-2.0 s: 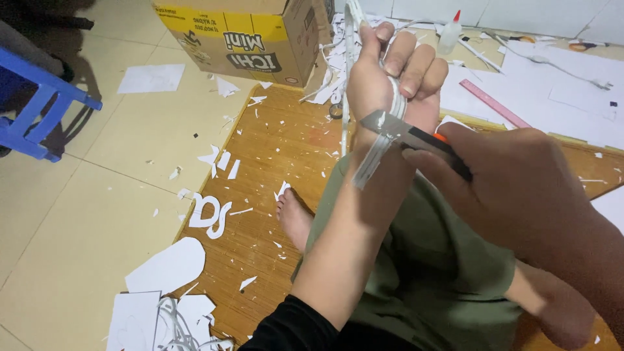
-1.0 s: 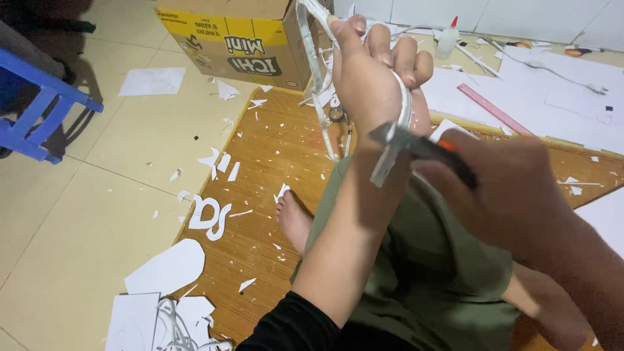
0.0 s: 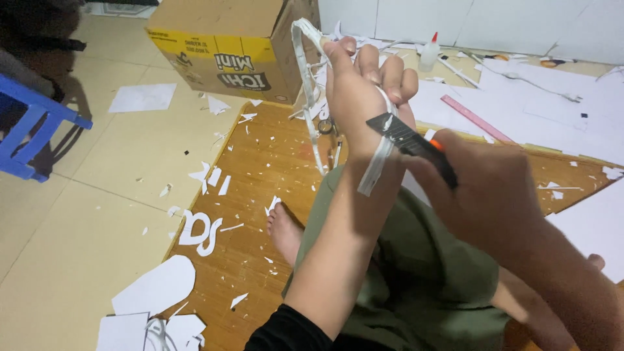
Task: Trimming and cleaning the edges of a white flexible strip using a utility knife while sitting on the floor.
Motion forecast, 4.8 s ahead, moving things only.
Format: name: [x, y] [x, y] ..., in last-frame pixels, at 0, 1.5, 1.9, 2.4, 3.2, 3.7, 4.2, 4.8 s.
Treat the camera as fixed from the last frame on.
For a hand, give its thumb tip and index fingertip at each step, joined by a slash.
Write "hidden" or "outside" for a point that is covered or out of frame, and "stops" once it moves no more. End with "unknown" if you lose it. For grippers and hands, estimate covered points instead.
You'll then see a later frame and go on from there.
orange and black utility knife: [423, 149] [440, 143] [445, 146] [436, 140] [430, 157] [427, 159] [418, 169] [417, 171]
white flexible strip: [386, 99] [396, 58] [421, 111] [410, 99] [422, 88] [427, 94] [423, 97] [415, 106]
left hand: [325, 41]/[353, 38] [410, 37]/[426, 49] [429, 48]/[443, 82] [397, 61]/[434, 56] [426, 67]/[442, 73] [437, 70]/[448, 77] [432, 74]/[447, 78] [424, 79]/[434, 84]
right hand: [408, 160]/[445, 174] [412, 164]/[419, 157] [423, 150]/[421, 153] [418, 145]/[417, 149] [438, 150]/[442, 179] [426, 157]/[422, 164] [417, 166]/[418, 181] [417, 170]/[426, 185]

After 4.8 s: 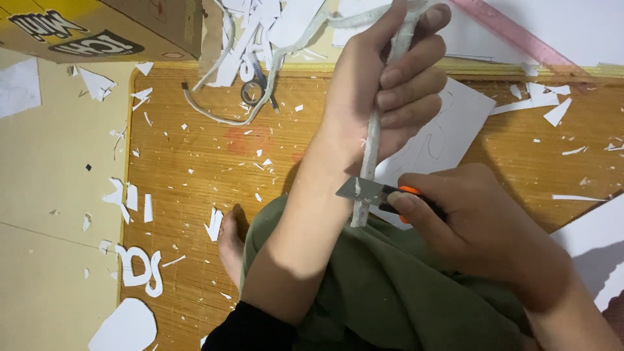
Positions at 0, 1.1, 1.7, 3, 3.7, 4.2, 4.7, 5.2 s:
orange and black utility knife: [402, 200] [452, 170] [472, 128] [431, 156] [427, 156] [430, 154] [436, 153] [416, 151]
white flexible strip: [388, 78] [427, 61] [404, 24] [396, 84] [400, 72] [413, 72] [412, 66] [399, 86]
left hand: [405, 1]/[430, 20] outside/[446, 37] [459, 2]/[447, 33] [387, 4]/[413, 23] [395, 7]/[421, 26] outside/[442, 19] outside/[443, 13] [359, 8]/[405, 26]
right hand: [401, 204]/[417, 223] [411, 189]/[416, 197] [476, 134]/[491, 137] [412, 167]/[436, 184] [414, 166]/[425, 191] [421, 167]/[429, 197] [422, 162]/[425, 194] [401, 163]/[424, 183]

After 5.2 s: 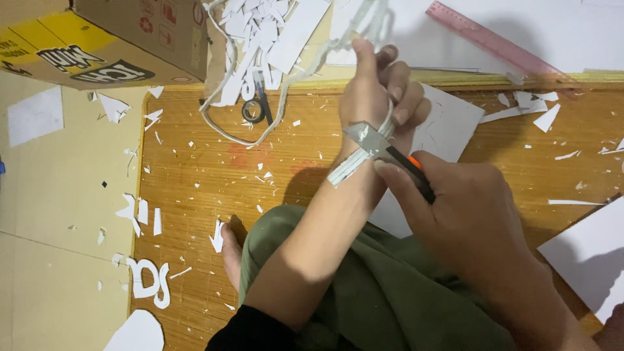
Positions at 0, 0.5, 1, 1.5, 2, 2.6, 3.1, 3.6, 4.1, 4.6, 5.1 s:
orange and black utility knife: [406, 164] [397, 172] [394, 179] [408, 164] [514, 135] [471, 145] [452, 167] [444, 174] [455, 166] [436, 169] [436, 163]
white flexible strip: [389, 105] [389, 115] [391, 115] [368, 92] [456, 54] [418, 66] [414, 72] [424, 83] [421, 90] [417, 86] [414, 83]
left hand: [349, 39]/[391, 52] [341, 48]/[384, 56] [328, 50]/[372, 49] [341, 53]/[340, 35] [413, 32]/[457, 27] [387, 14]/[442, 23] [406, 12]/[444, 33] [426, 17]/[475, 20] [435, 24]/[467, 42] [433, 16]/[460, 41] [418, 14]/[450, 36]
right hand: [391, 176]/[415, 194] [382, 184]/[395, 197] [378, 190]/[391, 185] [372, 179]/[400, 195] [469, 136]/[466, 148] [488, 145]/[457, 184] [437, 182]/[466, 205] [428, 191]/[439, 199] [438, 177]/[466, 198] [421, 185]/[437, 194] [425, 177]/[452, 192]

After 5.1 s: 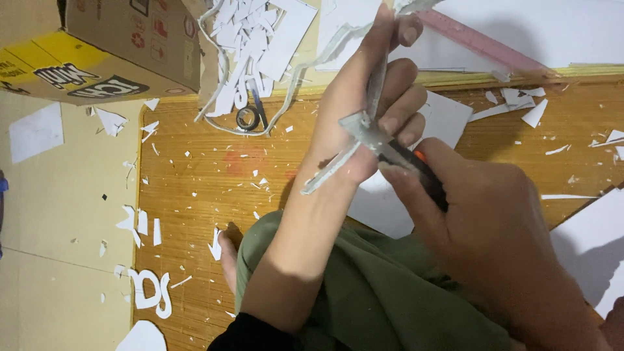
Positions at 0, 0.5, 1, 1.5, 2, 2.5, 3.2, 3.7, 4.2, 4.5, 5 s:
orange and black utility knife: [409, 162] [404, 171] [395, 170] [398, 176] [398, 173] [384, 179] [351, 246] [414, 184] [422, 175] [407, 165] [390, 178]
white flexible strip: [375, 86] [380, 86] [386, 92] [391, 94] [391, 99] [380, 103] [382, 93] [375, 146] [380, 96] [359, 83] [382, 91]
left hand: [373, 20]/[404, 39] [379, 18]/[409, 44] [390, 23]/[414, 51] [384, 25]/[421, 58] [380, 29]/[424, 60] [394, 27]/[420, 65] [386, 26]/[418, 46] [387, 30]/[420, 82] [353, 33]/[397, 61] [334, 16]/[371, 63] [364, 19]/[397, 76]
right hand: [398, 176]/[426, 190] [389, 183]/[411, 197] [388, 186]/[412, 191] [384, 189]/[407, 198] [387, 187]/[416, 210] [379, 198]/[405, 215] [333, 289]/[364, 259] [372, 200]/[380, 212] [394, 183]/[378, 204] [412, 165]/[391, 201] [381, 195]/[404, 214]

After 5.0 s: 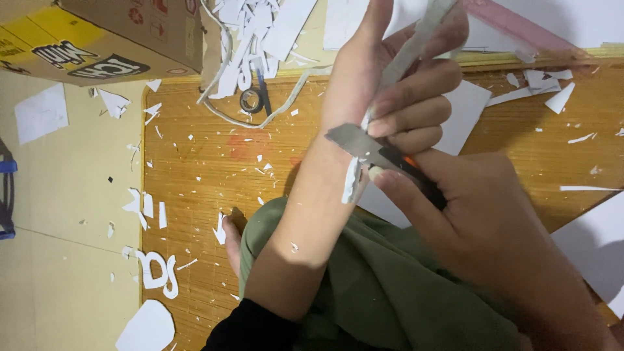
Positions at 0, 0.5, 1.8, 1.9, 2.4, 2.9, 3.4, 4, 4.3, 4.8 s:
orange and black utility knife: [402, 166] [392, 174] [421, 181] [418, 175] [485, 165] [458, 159] [478, 159] [455, 131] [468, 130] [462, 135]
white flexible strip: [398, 68] [394, 67] [402, 64] [403, 65] [407, 71] [381, 62] [392, 48] [398, 47] [410, 57] [417, 60]
left hand: outside/[417, 50] outside/[413, 53] outside/[438, 40] [409, 2]/[438, 37] [417, 7]/[436, 28] outside/[404, 38] outside/[445, 6] [393, 0]/[405, 51] [425, 2]/[447, 25] [437, 17]/[450, 34]
right hand: [392, 184]/[416, 205] [385, 194]/[412, 207] [377, 224]/[389, 197] [380, 194]/[382, 187] [426, 172]/[394, 192] [401, 153]/[382, 177] [418, 153]/[401, 180] [473, 134]/[452, 175] [458, 132]/[467, 157] [445, 134]/[450, 149]

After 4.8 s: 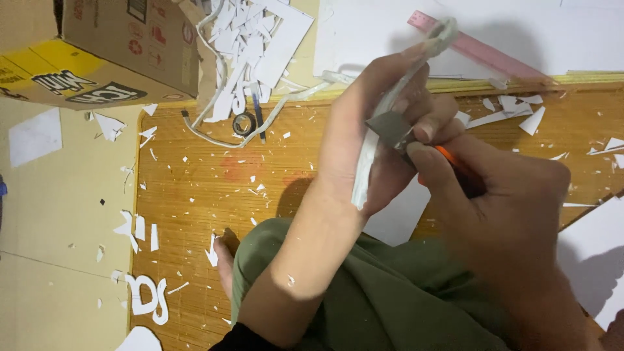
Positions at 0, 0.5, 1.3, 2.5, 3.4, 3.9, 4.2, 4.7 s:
orange and black utility knife: [439, 156] [438, 157] [441, 149] [432, 155] [403, 173] [421, 161] [418, 162] [411, 166]
white flexible strip: [392, 95] [396, 92] [399, 83] [387, 91] [386, 94] [382, 89] stops
left hand: [406, 60]/[417, 74] [414, 60]/[390, 103] [406, 61]/[410, 76] [403, 58]/[393, 87] [402, 55]/[404, 88] [397, 50]/[402, 80] [397, 49]/[395, 85] [397, 54]/[391, 91]
right hand: [423, 155]/[430, 168] [420, 156]/[434, 159] [422, 146]/[435, 152] [409, 153]/[430, 157] [388, 180]/[402, 174] [406, 162]/[419, 156] [400, 164]/[415, 156] [398, 170]/[407, 155]

